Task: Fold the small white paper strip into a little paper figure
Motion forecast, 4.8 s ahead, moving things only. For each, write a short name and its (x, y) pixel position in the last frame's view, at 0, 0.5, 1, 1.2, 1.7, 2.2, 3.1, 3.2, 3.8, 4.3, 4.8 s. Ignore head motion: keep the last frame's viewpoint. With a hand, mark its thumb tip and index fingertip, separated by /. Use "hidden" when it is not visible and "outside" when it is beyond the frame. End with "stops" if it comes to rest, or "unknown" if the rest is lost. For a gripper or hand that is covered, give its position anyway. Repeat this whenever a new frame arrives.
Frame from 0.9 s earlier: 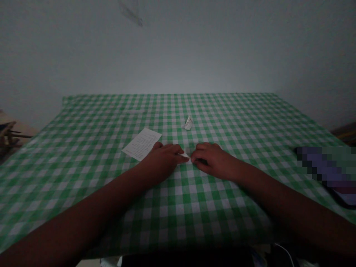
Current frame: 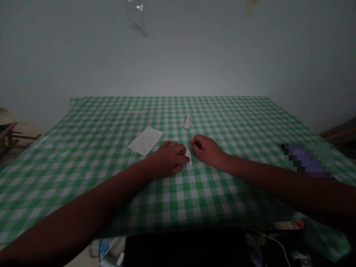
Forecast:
left hand: (183, 165)/(189, 163) (181, 164)/(190, 160) (175, 158)/(175, 154) (175, 156)/(175, 157) (176, 158)/(177, 156) (179, 159)/(181, 154) (178, 156)/(180, 156) (177, 156)/(180, 157) (177, 157)/(180, 159) (180, 161)/(185, 157) (181, 160)/(185, 157)
right hand: (194, 146)/(192, 146) (191, 156)/(186, 156) (188, 168)/(184, 159) (189, 170)/(183, 160) (190, 161)/(185, 157) (190, 157)/(186, 155) (190, 163)/(184, 157) (190, 163)/(184, 157) (191, 165)/(187, 158) (191, 160)/(188, 158) (191, 161)/(187, 157)

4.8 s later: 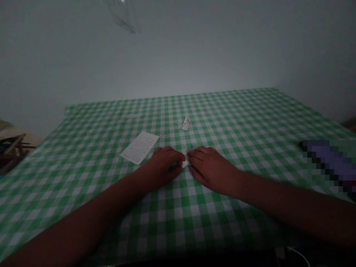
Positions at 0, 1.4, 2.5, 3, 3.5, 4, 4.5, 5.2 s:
small folded white paper: (185, 161) (185, 161) (185, 161) (185, 163) (184, 162) (187, 161) (186, 158) (187, 152)
left hand: (180, 168)/(184, 164) (180, 168)/(184, 164) (182, 168)/(184, 163) (182, 163)/(186, 162) (181, 166)/(186, 163) (183, 161)/(185, 162) (185, 164)/(188, 156) (184, 159)/(187, 152)
right hand: (190, 169)/(186, 164) (190, 169)/(187, 164) (190, 168)/(188, 165) (192, 166)/(188, 166) (192, 164)/(187, 164) (191, 161)/(188, 160) stops

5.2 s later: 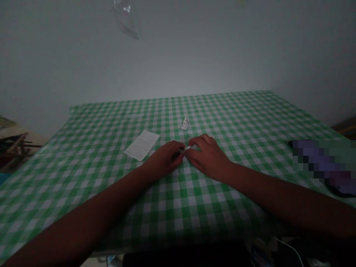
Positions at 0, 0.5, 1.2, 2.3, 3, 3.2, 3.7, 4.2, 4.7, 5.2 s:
small folded white paper: (186, 150) (184, 150) (184, 157) (185, 161) (182, 160) (181, 158) (182, 156) (185, 154) (186, 157) (187, 161)
left hand: (183, 156)/(186, 150) (177, 155)/(182, 148) (178, 163)/(180, 154) (186, 179)/(188, 145) (185, 173)/(185, 144) (185, 173)/(185, 148) (180, 164)/(182, 156) (182, 162)/(180, 161) (184, 162)/(180, 154) (184, 160)/(182, 158)
right hand: (189, 156)/(186, 155) (190, 148)/(190, 151) (189, 156)/(189, 159) (189, 162)/(185, 160) (188, 168)/(187, 161) (189, 168)/(185, 162) (190, 163)/(186, 161) (189, 160)/(189, 160) (190, 162)/(189, 158) (187, 163)/(188, 159)

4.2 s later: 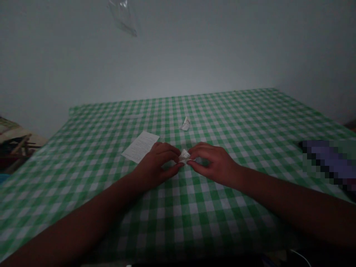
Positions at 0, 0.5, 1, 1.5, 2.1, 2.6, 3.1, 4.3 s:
small folded white paper: (185, 157) (186, 160) (187, 164) (187, 166) (182, 165) (181, 166) (184, 165) (186, 167)
left hand: (181, 166)/(179, 165) (184, 165)/(180, 156) (183, 163)/(181, 161) (180, 160)/(178, 163) (176, 164)/(182, 163) (175, 163)/(180, 163) (175, 167)/(181, 168) (181, 169)/(186, 165)

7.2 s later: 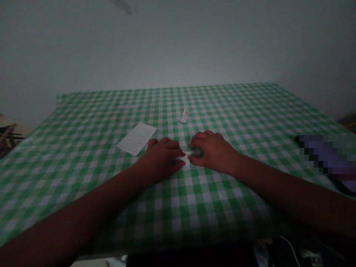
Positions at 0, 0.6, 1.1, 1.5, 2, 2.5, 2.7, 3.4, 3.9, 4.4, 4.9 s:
left hand: (183, 164)/(185, 159) (178, 161)/(186, 159) (178, 161)/(185, 159) (175, 161)/(187, 160) (176, 164)/(187, 162) (181, 165)/(187, 157) (180, 165)/(183, 161) (183, 161)/(184, 162) stops
right hand: (189, 159)/(191, 151) (188, 164)/(191, 152) (190, 157)/(192, 151) (192, 149)/(192, 150) (189, 160)/(189, 161) (188, 155)/(186, 156) (188, 157)/(189, 158) (189, 165)/(189, 156) (187, 159)/(191, 155) (189, 160)/(194, 155) (190, 158)/(195, 155)

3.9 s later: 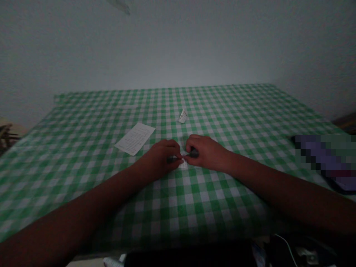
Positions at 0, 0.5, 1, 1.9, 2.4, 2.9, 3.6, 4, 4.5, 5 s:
left hand: (183, 161)/(183, 162) (182, 162)/(182, 162) (182, 162)/(182, 162) (177, 163)/(184, 165) (173, 164)/(186, 165) (174, 165)/(187, 166) (175, 168)/(187, 169) (174, 168)/(188, 169) (175, 169)/(187, 170) (175, 169)/(185, 172)
right hand: (186, 159)/(189, 155) (187, 160)/(192, 155) (188, 158)/(193, 155) (187, 163)/(187, 161) (192, 158)/(191, 157) (188, 158)/(192, 155) (190, 158)/(190, 155) (189, 162)/(192, 157) (190, 158)/(194, 155) (192, 164)/(184, 162)

